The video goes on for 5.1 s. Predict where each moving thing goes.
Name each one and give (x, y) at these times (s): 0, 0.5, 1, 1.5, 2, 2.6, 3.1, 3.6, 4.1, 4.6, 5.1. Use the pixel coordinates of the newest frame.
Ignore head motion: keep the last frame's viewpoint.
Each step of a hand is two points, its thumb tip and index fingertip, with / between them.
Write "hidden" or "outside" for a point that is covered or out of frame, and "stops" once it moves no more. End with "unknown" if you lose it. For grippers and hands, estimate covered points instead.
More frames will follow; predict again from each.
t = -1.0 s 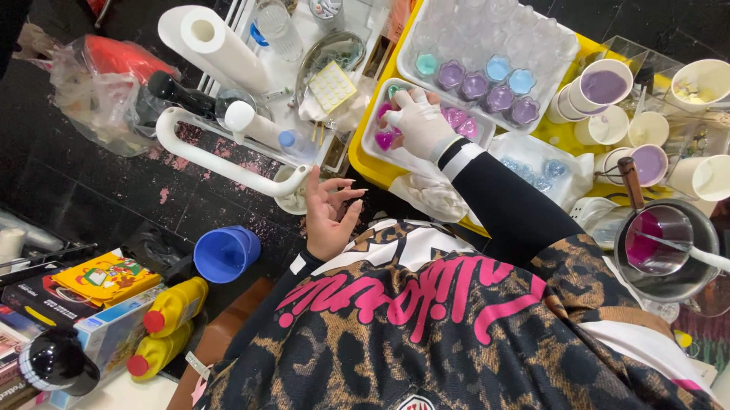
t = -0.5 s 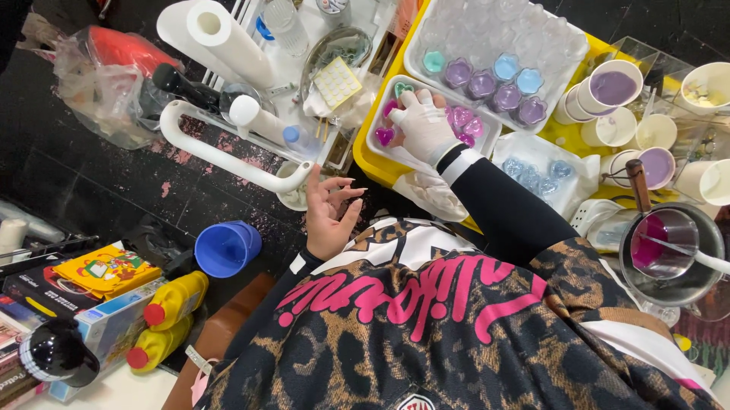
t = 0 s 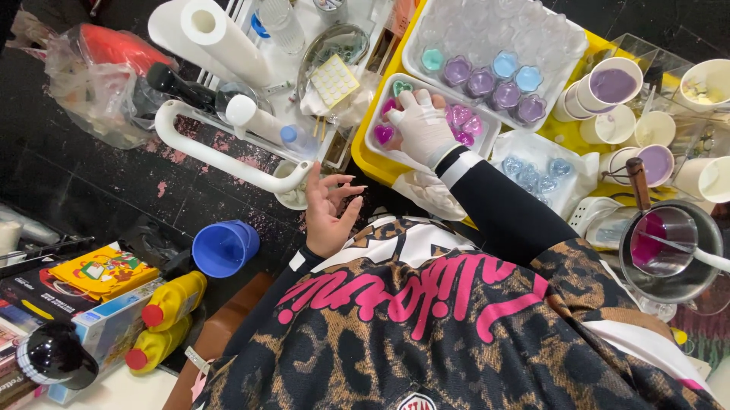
white-handled metal spoon: (690, 251) (690, 251) (690, 251) (690, 251) (690, 251) (690, 251) (679, 248) (722, 258) (661, 230) (654, 222) (712, 237)
light blue heart-shaped container: (512, 166) (512, 166) (512, 166) (512, 166) (512, 166) (512, 166) (510, 195) (522, 207) (541, 207) (559, 200) (577, 201)
left hand: (357, 201)/(317, 163) (358, 202)/(318, 163) (360, 203)/(324, 163) (397, 194)/(395, 175) (470, 180)/(481, 144) (489, 181)/(496, 153) (511, 214)/(509, 179) (521, 227)/(525, 190) (537, 229)/(539, 192) (548, 220)/(561, 183) (566, 218)/(578, 184)
right hand: (390, 148)/(389, 120) (388, 148)/(393, 121) (388, 145)/(394, 110) (448, 169)/(462, 157) outside (710, 257)/(708, 247) (657, 232)/(651, 223) (689, 238)/(665, 231) (666, 206)/(637, 209) (677, 213)/(652, 214) outside/(702, 235)

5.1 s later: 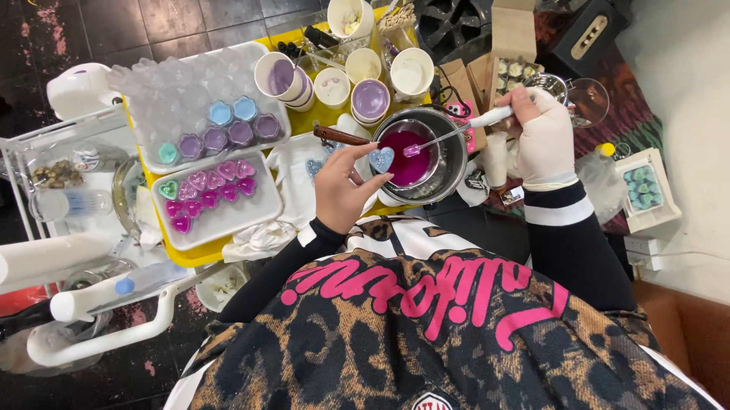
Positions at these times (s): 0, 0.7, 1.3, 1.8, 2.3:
white-handled metal spoon: (464, 128) (459, 136) (455, 136) (442, 139) (487, 125)
light blue heart-shaped container: (381, 159) (394, 158) stops
left hand: (388, 176)/(374, 144) (404, 175)/(389, 145) (406, 176)/(391, 147) (404, 177)/(387, 144) (403, 178)/(385, 149)
right hand: (520, 88)/(503, 104) (509, 92)/(492, 111) (503, 89)/(487, 108) (487, 106)/(482, 116) (567, 89)/(544, 113)

